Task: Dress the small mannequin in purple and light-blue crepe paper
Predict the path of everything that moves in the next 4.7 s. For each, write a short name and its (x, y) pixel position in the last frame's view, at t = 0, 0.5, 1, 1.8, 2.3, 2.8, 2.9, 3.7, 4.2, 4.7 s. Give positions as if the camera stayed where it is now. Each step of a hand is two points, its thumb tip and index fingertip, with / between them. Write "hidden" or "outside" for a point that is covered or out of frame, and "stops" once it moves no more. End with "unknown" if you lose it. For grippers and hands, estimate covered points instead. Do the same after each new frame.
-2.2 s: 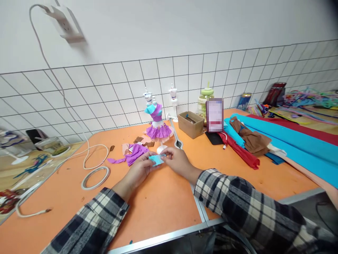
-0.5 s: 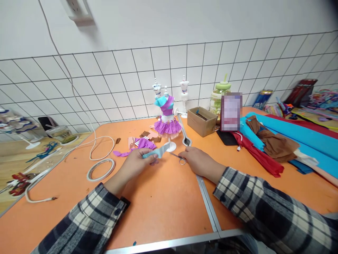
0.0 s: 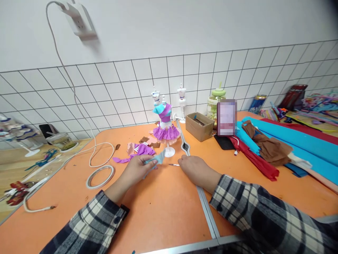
light-blue crepe paper strip: (155, 161) (151, 171) (156, 167) (162, 171) (164, 173) (159, 175) (159, 175) (160, 174) (160, 179) (160, 180)
small metal scissors: (174, 165) (176, 161) (176, 172) (174, 179) (174, 178) (176, 180) stops
left hand: (160, 161)/(157, 165) (158, 160)/(159, 162) (162, 164)/(162, 157) (168, 172)/(169, 162) (169, 175)/(170, 160) (165, 171)/(165, 151) (166, 172)/(165, 152) (167, 173)/(162, 147) (165, 174)/(165, 172) (165, 177)/(169, 166)
right hand: (188, 166)/(183, 168) (175, 171)/(177, 169) (173, 181)/(174, 182) (172, 192)/(175, 189) (172, 191)/(177, 189) (173, 189)/(178, 194) (173, 192)/(178, 194) (172, 191)/(173, 190) (175, 192)/(171, 194) (177, 192)/(170, 194)

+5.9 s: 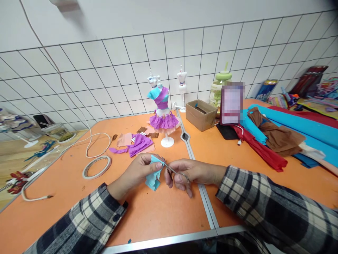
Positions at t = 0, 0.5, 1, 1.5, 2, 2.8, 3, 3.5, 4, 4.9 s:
left hand: (163, 165)/(163, 170) (161, 164)/(162, 167) (163, 164)/(163, 166) (163, 169)/(162, 171) (164, 169)/(160, 174) (161, 159)/(160, 163) (163, 161)/(162, 169) (163, 161)/(162, 165) (164, 163)/(162, 166) (165, 166)/(162, 169)

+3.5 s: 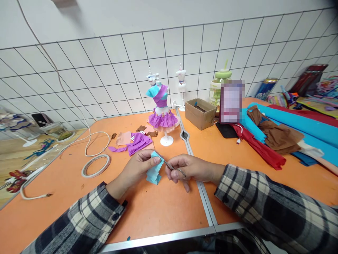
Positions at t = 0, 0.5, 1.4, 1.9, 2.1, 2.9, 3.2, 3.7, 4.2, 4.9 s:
light-blue crepe paper strip: (155, 170) (155, 171) (155, 171) (156, 173) (156, 175) (154, 179) (153, 182) (153, 183) (152, 182) (157, 172)
small metal scissors: (169, 166) (169, 167) (169, 168) (170, 169) (170, 170) (170, 172) (170, 178) (169, 177) (169, 177) (177, 149)
left hand: (161, 159)/(161, 164) (162, 161)/(161, 164) (163, 164)/(161, 168) (165, 167)/(162, 170) (166, 168)/(162, 171) (167, 171)/(163, 173) (167, 177)/(164, 177) (167, 179)/(163, 178) (167, 178)/(163, 177) (168, 158)/(170, 159)
right hand: (170, 178)/(169, 179) (170, 179)/(166, 181) (169, 179)/(165, 181) (170, 180)/(166, 183) (170, 178)/(166, 183) (170, 183)/(167, 186) (169, 191)/(167, 192) (169, 185)/(167, 193) (168, 190)/(169, 191) (170, 158)/(174, 153)

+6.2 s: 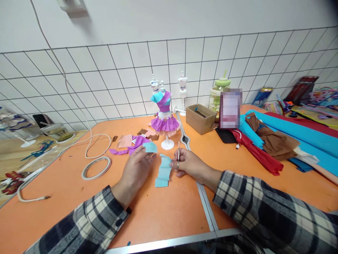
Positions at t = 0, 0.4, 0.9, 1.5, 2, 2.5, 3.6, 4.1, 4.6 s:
light-blue crepe paper strip: (164, 171) (165, 168) (166, 168) (165, 167) (161, 162) (168, 162) (156, 164) (161, 172) (162, 165)
small metal scissors: (178, 157) (181, 155) (181, 156) (181, 155) (183, 150) (172, 154) (163, 155) (170, 163) (172, 166)
small light-blue crepe paper piece: (150, 147) (151, 150) (149, 152) (146, 155) stops
left hand: (153, 148)/(154, 146) (151, 151)/(153, 146) (148, 153)/(149, 151) (143, 147)/(146, 144) (170, 160)/(167, 162) (176, 167)/(176, 165) (168, 157)/(157, 158) (174, 166)/(158, 166) (172, 168)/(167, 166)
right hand: (167, 165)/(176, 158) (171, 161)/(180, 155) (170, 163)/(180, 156) (172, 161)/(180, 155) (172, 157)/(179, 150) (176, 166)/(171, 142) (187, 150)/(181, 146) (216, 117)/(242, 111) (218, 114)/(239, 109)

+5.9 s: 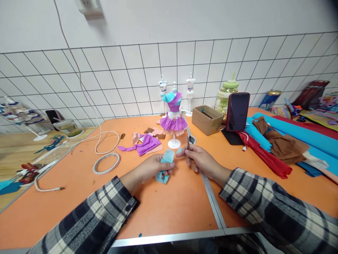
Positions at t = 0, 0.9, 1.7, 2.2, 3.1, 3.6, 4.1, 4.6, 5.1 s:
light-blue crepe paper strip: (166, 166) (162, 160) (137, 144) (137, 147) (163, 158) (164, 159) (161, 168) (163, 168) (165, 168)
small metal scissors: (188, 146) (185, 151) (186, 155) (165, 151) (176, 178) (178, 173) (178, 177) (179, 174) (177, 177)
small light-blue crepe paper piece: (180, 151) (181, 151) (180, 151) (162, 144) (171, 149) stops
left hand: (178, 166)/(175, 168) (167, 148)/(169, 152) (136, 133)/(135, 136) (141, 138)/(140, 142) (163, 155)/(164, 156) (166, 159)/(169, 148) (167, 162)/(169, 145) (167, 163)/(169, 146) (165, 170)/(172, 158)
right hand: (181, 154)/(181, 155) (183, 162)/(183, 159) (190, 163)/(185, 154) (167, 159)/(167, 153) (172, 191)/(169, 187) (175, 186)/(179, 187) (176, 187)/(177, 193) (175, 181)/(172, 189) (177, 189)/(167, 193)

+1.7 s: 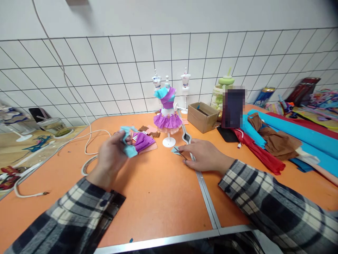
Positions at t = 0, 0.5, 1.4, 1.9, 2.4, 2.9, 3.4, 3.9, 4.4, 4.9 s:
light-blue crepe paper strip: (128, 143) (128, 147) (155, 158) (157, 158) (154, 169) (155, 169) (157, 169) (156, 170) stops
small metal scissors: (181, 154) (159, 150) (170, 179) (172, 173) (172, 177) (172, 174) (170, 178) stops
small light-blue crepe paper piece: (175, 150) (156, 143) (164, 148) stops
left hand: (127, 132)/(125, 135) (133, 137)/(131, 141) (156, 154)/(157, 155) (159, 159)/(162, 147) (160, 162)/(162, 144) (159, 163)/(163, 145) (156, 171)/(165, 157) (160, 165)/(163, 164) (163, 168)/(158, 175) (164, 170)/(158, 176)
right hand: (185, 162)/(180, 153) (161, 158)/(162, 152) (165, 193)/(163, 188) (169, 187)/(173, 188) (168, 189)/(171, 194) (167, 184)/(165, 191) (169, 192)/(159, 196) (170, 188)/(158, 192) (172, 189)/(167, 195) (173, 190)/(167, 196)

